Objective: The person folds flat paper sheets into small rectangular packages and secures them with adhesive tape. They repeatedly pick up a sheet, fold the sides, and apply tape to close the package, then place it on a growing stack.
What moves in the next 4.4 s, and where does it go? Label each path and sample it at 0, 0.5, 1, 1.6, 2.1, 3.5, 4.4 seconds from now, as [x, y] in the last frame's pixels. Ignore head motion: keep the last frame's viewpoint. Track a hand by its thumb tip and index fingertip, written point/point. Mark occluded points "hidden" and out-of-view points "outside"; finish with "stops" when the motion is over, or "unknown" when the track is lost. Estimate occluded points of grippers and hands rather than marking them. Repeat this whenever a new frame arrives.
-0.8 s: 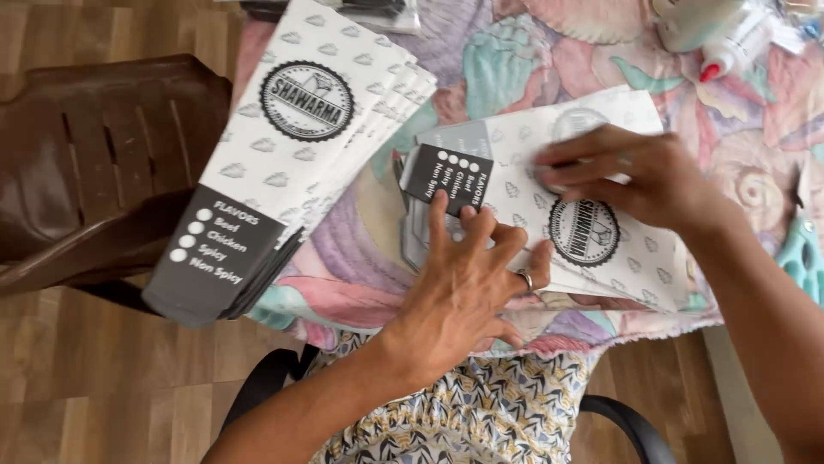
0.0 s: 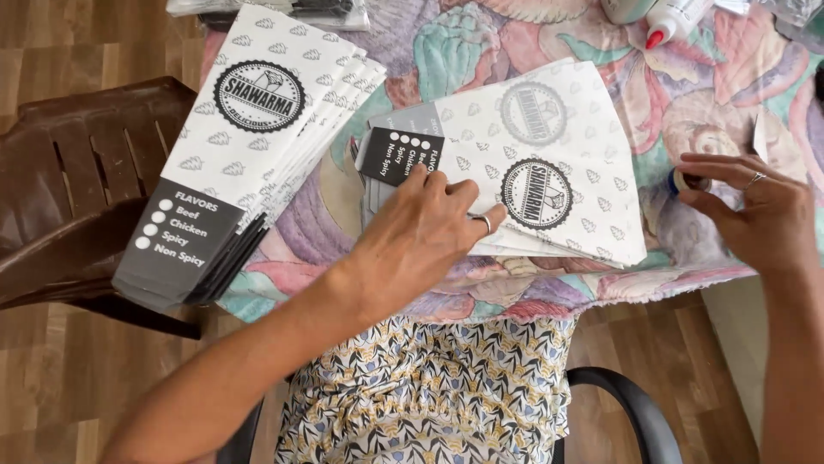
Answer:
folded shawarma paper pouch: [502, 187] [510, 149] [246, 146] stops
flat printed wrapper sheet: [515, 135] [515, 135] [515, 135] [515, 135] [512, 154] stops
left hand: [443, 224]/[494, 204] [437, 124]/[499, 112] [281, 192]/[189, 157] [352, 202]/[306, 151] [447, 235]/[442, 203] [453, 220]/[432, 204] [411, 214]/[389, 211]
right hand: [677, 192]/[683, 167] [681, 186]/[678, 156] [654, 176]/[662, 159] [524, 249]/[523, 227] [535, 237]/[526, 221] [502, 217]/[513, 214] [468, 213]/[466, 213]

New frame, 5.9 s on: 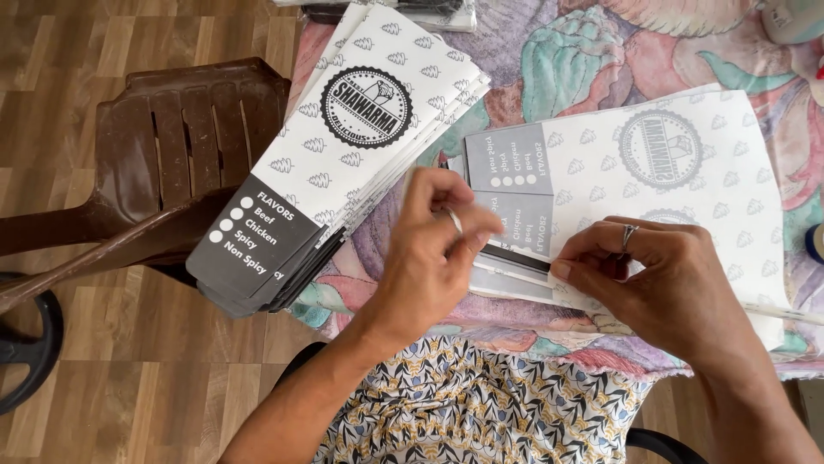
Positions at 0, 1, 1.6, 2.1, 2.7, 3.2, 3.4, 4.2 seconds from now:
flat printed wrapper sheet: [612, 193] [614, 202] [622, 207] [619, 206] [619, 206] [629, 208] [623, 206] [631, 211]
left hand: [478, 242]/[505, 238] [559, 373]/[592, 273] [565, 378]/[656, 296] [560, 371]/[676, 304] [565, 359]/[678, 300] [546, 288]/[675, 300] [556, 331]/[676, 302] [554, 291]/[679, 296]
right hand: [558, 268]/[565, 274] [623, 289]/[626, 293] [701, 317]/[703, 308] [681, 303]/[700, 301] [732, 310]/[734, 307] [747, 315]/[751, 314] [744, 314]/[750, 311] outside

